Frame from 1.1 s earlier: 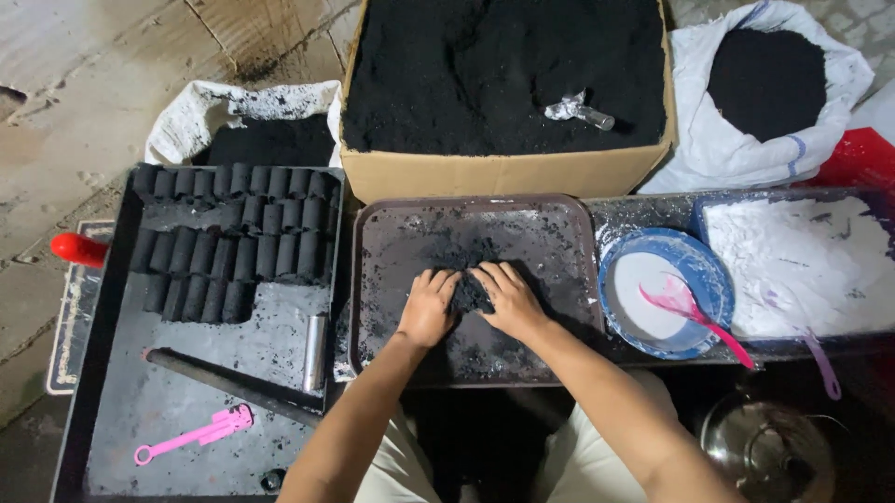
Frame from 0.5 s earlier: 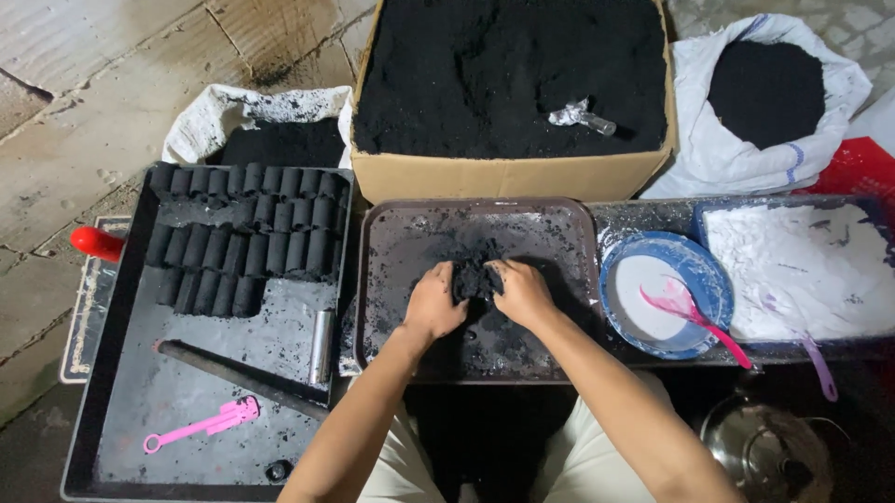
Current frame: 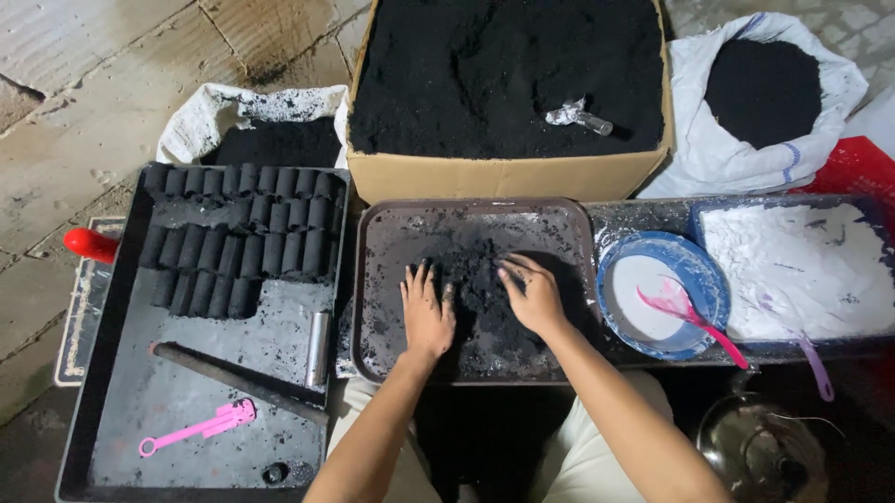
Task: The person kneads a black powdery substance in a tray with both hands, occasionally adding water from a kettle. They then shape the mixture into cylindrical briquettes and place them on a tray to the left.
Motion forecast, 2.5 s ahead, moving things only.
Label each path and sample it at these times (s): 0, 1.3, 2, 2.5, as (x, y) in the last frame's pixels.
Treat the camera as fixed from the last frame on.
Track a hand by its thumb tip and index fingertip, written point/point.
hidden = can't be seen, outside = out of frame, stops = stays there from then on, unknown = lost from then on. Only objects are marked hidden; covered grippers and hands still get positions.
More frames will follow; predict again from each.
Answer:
black charcoal mixture: (471, 282) (471, 292) stops
left hand: (446, 290)/(433, 269) (471, 352)/(437, 270) (455, 376)/(441, 283) (457, 363)/(430, 271)
right hand: (501, 272)/(499, 262) (489, 348)/(506, 269) (484, 377)/(490, 290) (504, 364)/(508, 267)

